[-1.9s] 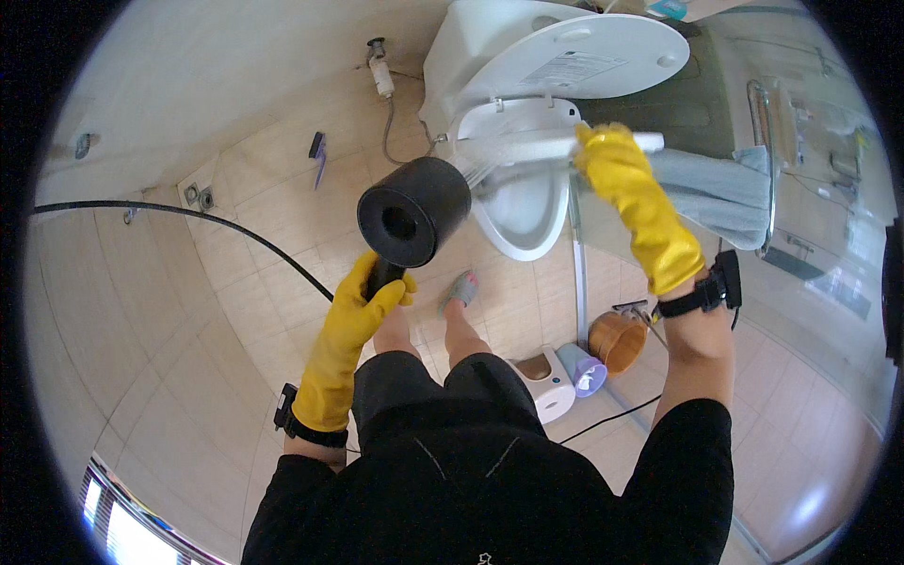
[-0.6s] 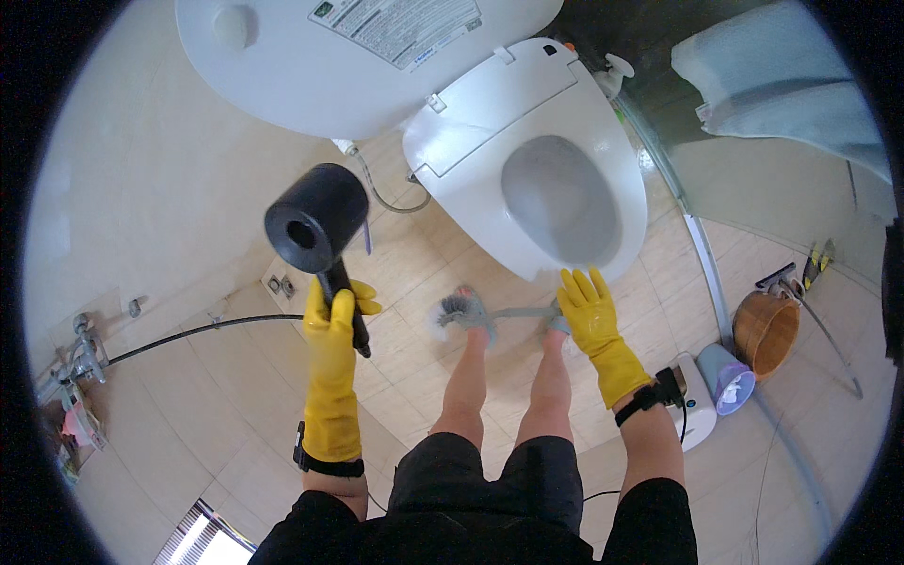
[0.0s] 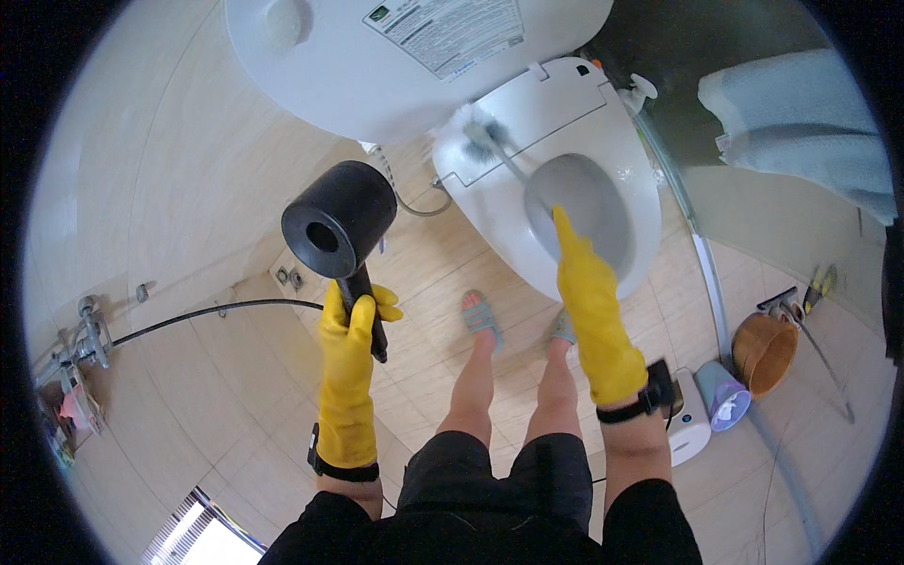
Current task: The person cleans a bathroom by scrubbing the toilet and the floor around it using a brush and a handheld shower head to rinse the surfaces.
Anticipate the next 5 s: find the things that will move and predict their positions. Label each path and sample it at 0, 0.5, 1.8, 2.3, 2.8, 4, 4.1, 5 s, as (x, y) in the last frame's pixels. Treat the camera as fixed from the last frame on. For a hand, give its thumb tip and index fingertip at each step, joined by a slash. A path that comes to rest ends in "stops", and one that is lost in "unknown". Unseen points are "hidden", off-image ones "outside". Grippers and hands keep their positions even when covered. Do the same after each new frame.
black handheld shower head: (342, 240) (354, 272) (400, 165) (471, 132) (470, 206) (523, 339) (491, 320) (310, 254)
grey long-handled toilet brush: (511, 165) (505, 171) (527, 151) (553, 135) (539, 220) (609, 313) (604, 310) (582, 302)
left hand: (363, 299)/(364, 271) (372, 331)/(374, 313) (408, 234)/(413, 213) (470, 208)/(473, 187) (469, 270)/(469, 256) (495, 382)/(489, 343) (468, 368)/(458, 332) (329, 289)/(339, 259)
right hand: (564, 257)/(561, 215) (544, 233)/(545, 220) (572, 233)/(578, 191) (573, 222)/(582, 181) (555, 296)/(564, 257) (608, 384)/(617, 362) (607, 383)/(615, 361) (596, 381)/(603, 356)

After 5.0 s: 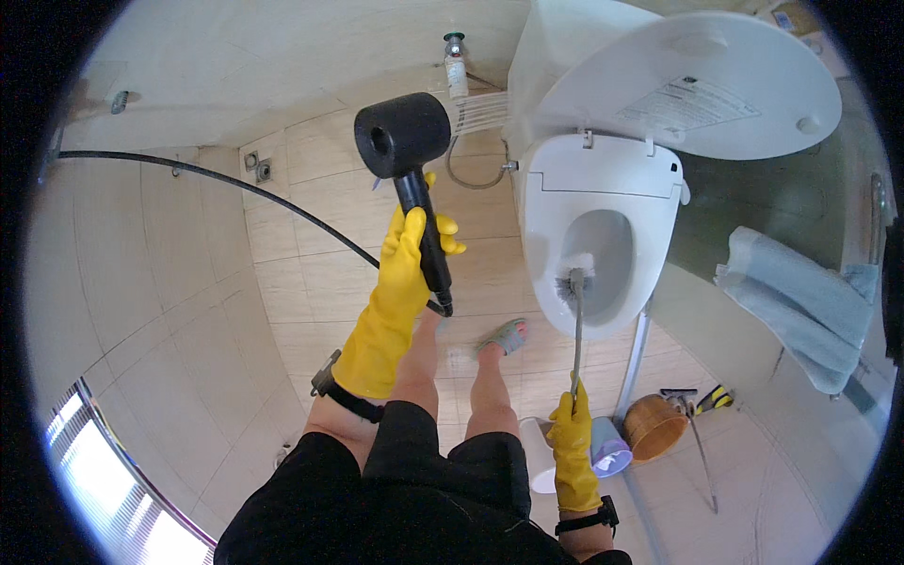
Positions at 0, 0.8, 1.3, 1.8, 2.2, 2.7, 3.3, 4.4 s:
black handheld shower head: (405, 162) (421, 167) (433, 172) (443, 191) (478, 214) (500, 216) (584, 98) (573, 60)
grey long-handled toilet brush: (578, 328) (750, 116) hidden (753, 349) (649, 341) (635, 294) (693, 154) (677, 89)
white toilet lid: (689, 92) (689, 92) (664, 90) (625, 243) (609, 236) (643, 241) stops
left hand: (415, 212)/(426, 185) (418, 239)/(426, 212) (425, 247)/(434, 227) (433, 260)/(443, 238) (466, 274)/(470, 257) (492, 281)/(495, 265) (552, 186)/(550, 153) (572, 138)/(542, 115)
right hand: (566, 396)/(575, 377) (729, 277)/(749, 243) (796, 63)/(792, 57) (659, 390)/(656, 373) (600, 360)/(592, 352) (597, 332)/(609, 325) (660, 251)/(686, 223) (688, 206)/(691, 170)

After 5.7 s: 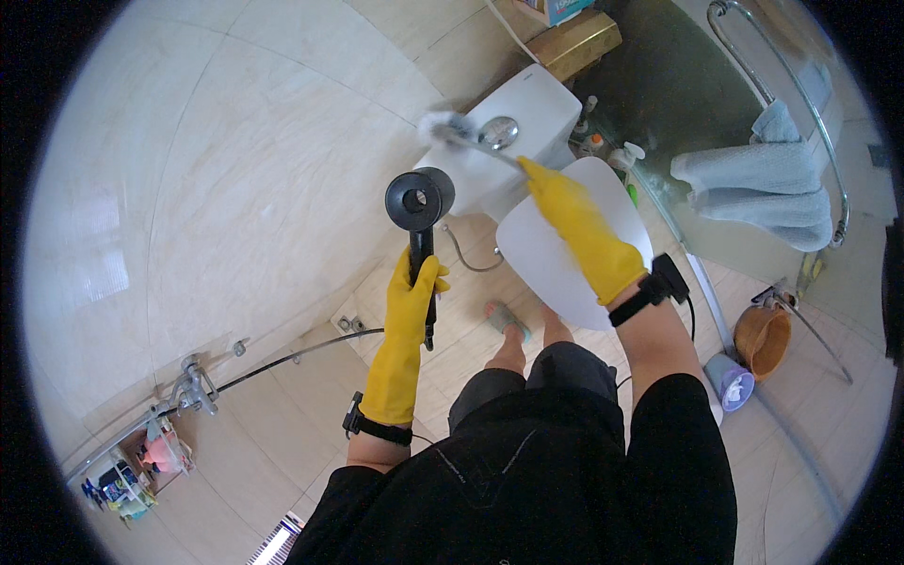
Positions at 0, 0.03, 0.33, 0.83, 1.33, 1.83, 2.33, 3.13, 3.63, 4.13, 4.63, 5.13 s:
black handheld shower head: (420, 219) (420, 219) (426, 228) (473, 242) (441, 244) (454, 235) (438, 235) (471, 177) (464, 174) (412, 244) (468, 245) (511, 244)
grey long-handled toilet brush: (483, 147) (497, 143) (537, 195) (519, 219) (504, 210) (523, 191) (520, 194) (578, 154) (527, 123) (481, 146) (577, 188) (597, 202)
left hand: (433, 260)/(429, 249) (434, 260)/(430, 249) (437, 270)/(435, 258) (474, 285)/(460, 265) (458, 284)/(446, 266) (460, 280)/(450, 266) (447, 275)/(435, 261) (466, 216)/(468, 209) (465, 217)/(459, 203) (421, 282)/(414, 268) (456, 283)/(450, 261) (489, 279)/(490, 250)
right hand: (542, 190)/(533, 164) (555, 190)/(547, 165) (580, 246)/(577, 226) (518, 238)/(507, 243) (507, 209)/(499, 211) (531, 182)/(538, 184) (543, 178)/(543, 175) (595, 224)/(599, 193) (564, 210)/(559, 181) (525, 222)/(518, 186) (589, 251)/(590, 232) (611, 254)/(615, 235)

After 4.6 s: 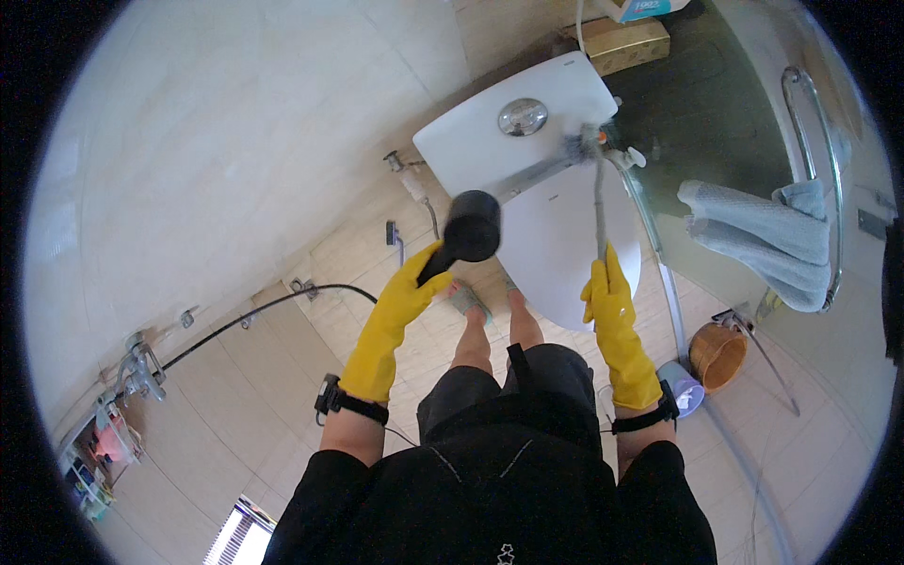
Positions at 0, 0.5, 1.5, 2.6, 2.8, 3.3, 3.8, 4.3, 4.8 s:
black handheld shower head: (466, 233) (514, 239) (452, 257) (486, 284) (500, 288) (530, 315) (544, 336) (532, 303) (502, 286)
grey long-handled toilet brush: (599, 195) (614, 213) (602, 227) (577, 241) (548, 258) (577, 263) (608, 323) (557, 279) (568, 247)
left hand: (449, 276)/(441, 248) (485, 275)/(488, 242) (439, 297)/(444, 279) (464, 318)/(462, 295) (479, 324)/(476, 303) (512, 347)/(513, 330) (525, 364)/(525, 342) (519, 337)/(519, 321) (496, 324)/(495, 307)
right hand: (600, 265)/(601, 243) (621, 272)/(624, 251) (597, 286)/(601, 268) (547, 310)/(557, 297) (550, 308)/(560, 291) (559, 314)/(574, 301) (579, 362)/(587, 352) (561, 318)/(567, 304) (571, 280)/(572, 269)

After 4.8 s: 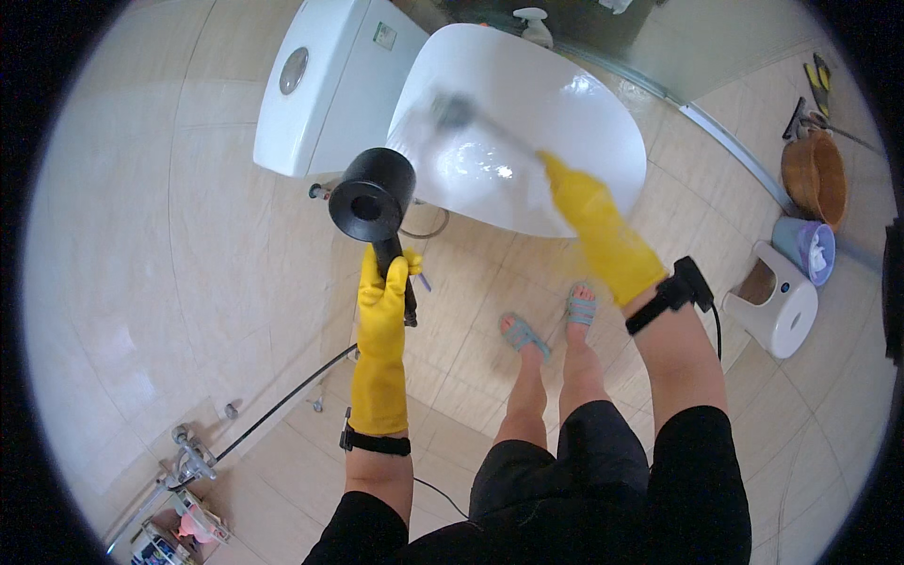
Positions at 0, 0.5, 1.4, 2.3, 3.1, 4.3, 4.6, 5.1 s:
black handheld shower head: (374, 209) (419, 242) (531, 296) (494, 317) (450, 303) (458, 295) (433, 263) (419, 261)
grey long-handled toilet brush: (494, 130) (498, 96) (603, 233) (566, 284) (572, 306) (578, 305) (583, 304) (553, 302)
left hand: (401, 260)/(397, 242) (434, 295)/(431, 276) (508, 349)/(499, 317) (480, 346)/(474, 321) (461, 338)/(449, 321) (454, 328)/(440, 303) (440, 301)/(426, 281) (428, 298)/(409, 281)
right hand: (531, 163)/(531, 153) (541, 166)/(540, 145) (588, 302)/(599, 284) (587, 336)/(593, 323) (594, 348)/(601, 335) (593, 346)/(601, 332) (596, 347)/(604, 335) (571, 346)/(576, 336)

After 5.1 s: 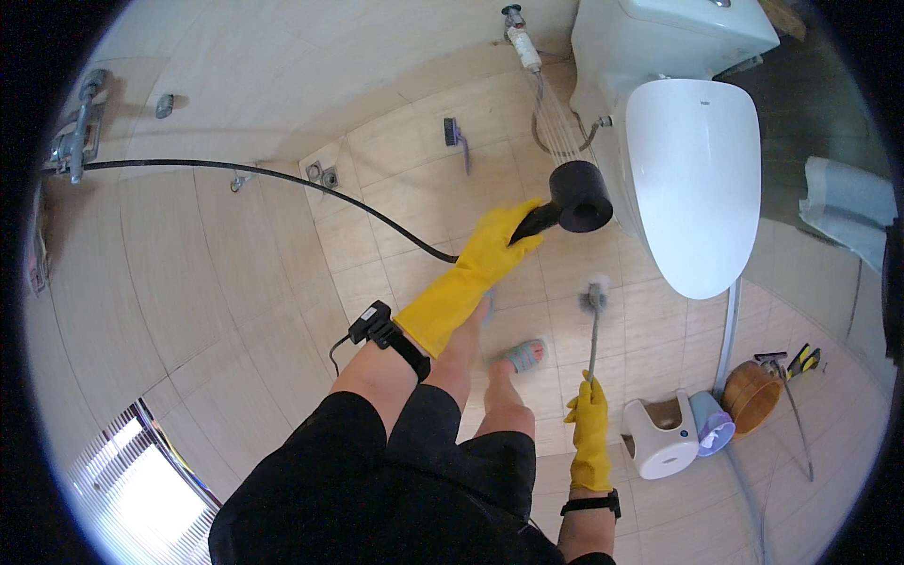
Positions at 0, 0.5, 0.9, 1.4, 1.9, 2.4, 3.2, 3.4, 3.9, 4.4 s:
black handheld shower head: (571, 202) (505, 164) (465, 142) (396, 141) (409, 167) (404, 160) (388, 153) (393, 152) (390, 144) (359, 126)
grey long-handled toilet brush: (595, 333) (515, 224) (487, 94) (493, 74) (457, 84) (473, 76) (490, 72) (447, 88) (471, 72) (412, 77)
left hand: (536, 239)/(535, 203) (466, 198)/(471, 164) (431, 168)/(431, 141) (370, 161)/(374, 135) (381, 189)/(383, 162) (383, 184)/(384, 159) (369, 173)/(369, 155) (373, 172)/(373, 154) (368, 164)/(369, 146) (354, 154)/(354, 129)
right hand: (584, 382)/(583, 373) (515, 241)/(508, 246) (474, 151)/(465, 151) (469, 93)/(485, 90) (447, 105)/(463, 96) (460, 102)/(465, 99) (455, 94)/(467, 96) (444, 108)/(457, 106) (435, 106)/(445, 103) (392, 115)/(401, 112)

